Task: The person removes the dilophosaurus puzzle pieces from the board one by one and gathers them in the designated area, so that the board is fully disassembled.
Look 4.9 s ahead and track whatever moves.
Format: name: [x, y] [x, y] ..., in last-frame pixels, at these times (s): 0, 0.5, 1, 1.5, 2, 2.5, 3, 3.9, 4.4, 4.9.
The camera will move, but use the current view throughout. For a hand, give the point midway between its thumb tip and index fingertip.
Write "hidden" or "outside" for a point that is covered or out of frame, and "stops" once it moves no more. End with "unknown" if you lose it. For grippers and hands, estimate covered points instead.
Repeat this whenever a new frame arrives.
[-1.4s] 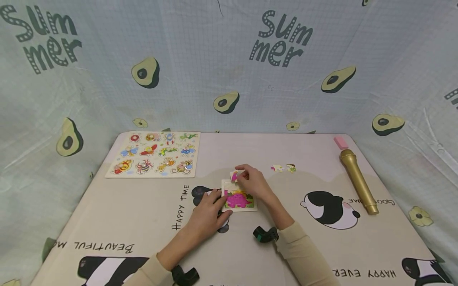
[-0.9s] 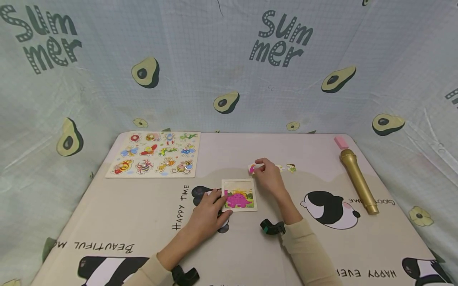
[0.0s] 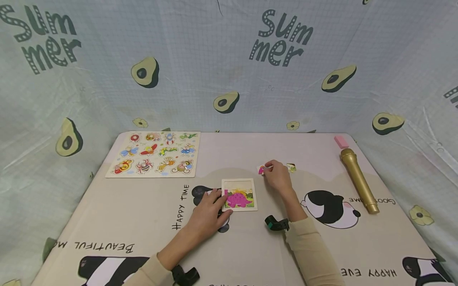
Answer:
right hand: [262, 168] [261, 171] [260, 172] [261, 172] [261, 172] [254, 168] [246, 171] [241, 176] stops

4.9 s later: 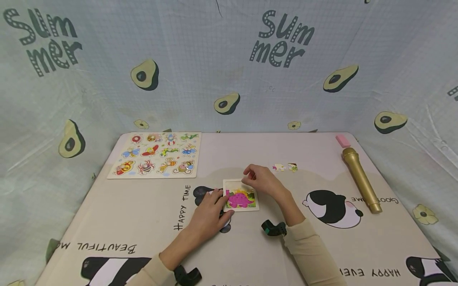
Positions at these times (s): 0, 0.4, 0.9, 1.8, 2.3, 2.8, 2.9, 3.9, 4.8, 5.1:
yellow and green puzzle piece: [250, 195] [250, 195] [250, 194] [249, 193] [250, 193] [249, 194] [249, 193] [252, 187] [283, 176] [290, 179]
right hand: [240, 179] [235, 184] [229, 193] [246, 193] [248, 192] [248, 190] [249, 190] [253, 182] [285, 173] [291, 175]

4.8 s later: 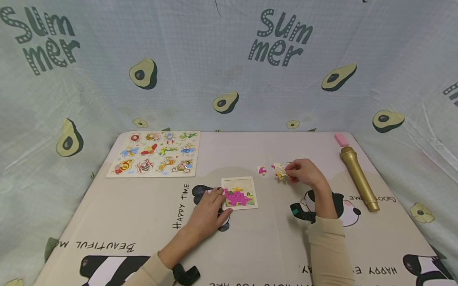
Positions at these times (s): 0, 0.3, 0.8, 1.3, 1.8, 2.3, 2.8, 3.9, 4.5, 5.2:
yellow and green puzzle piece: [281, 175] [288, 178] [295, 177] stops
right hand: [283, 172] [289, 174] [296, 172] [295, 177] [291, 171] [283, 166] [261, 170] [235, 189] stops

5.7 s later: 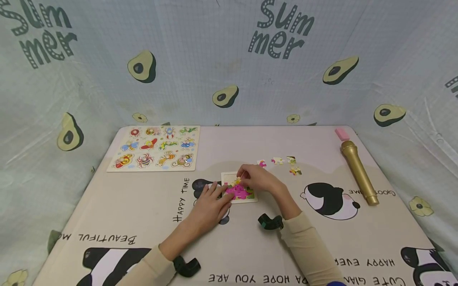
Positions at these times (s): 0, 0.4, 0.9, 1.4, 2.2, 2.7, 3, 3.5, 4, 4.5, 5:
pink and yellow puzzle piece: [238, 185] [243, 180] [255, 173] [267, 167] [281, 170] stops
right hand: [236, 180] [241, 174] [255, 168] [268, 165] [281, 167] [280, 168] [277, 170] [276, 172] [274, 166] [265, 165] [252, 168]

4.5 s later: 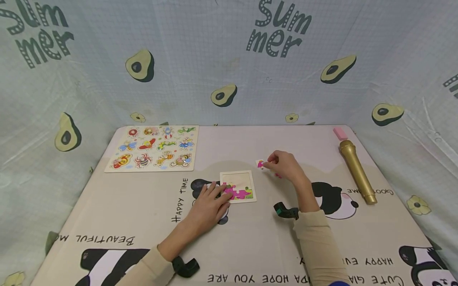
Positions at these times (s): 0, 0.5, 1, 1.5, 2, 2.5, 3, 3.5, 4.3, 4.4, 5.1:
pink and dark green puzzle piece: [228, 187] [228, 187] [228, 187] [228, 187] [228, 187] [228, 187] [227, 187] [227, 187] [229, 185] [231, 182] [252, 170]
right hand: [264, 164] [251, 167] [242, 172] [237, 175] [232, 179] [228, 184] [227, 186] [228, 186] [228, 182] [230, 180] [252, 167]

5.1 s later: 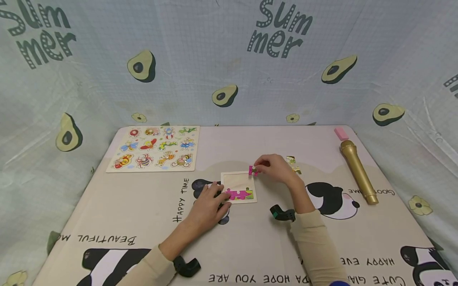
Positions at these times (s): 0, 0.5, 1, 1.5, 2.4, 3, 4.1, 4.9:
pink and dark green puzzle piece: [253, 170] [264, 169] [266, 172] stops
right hand: [253, 168] [263, 166] [265, 169] [265, 170] [265, 171] [259, 166] [241, 191] [245, 193]

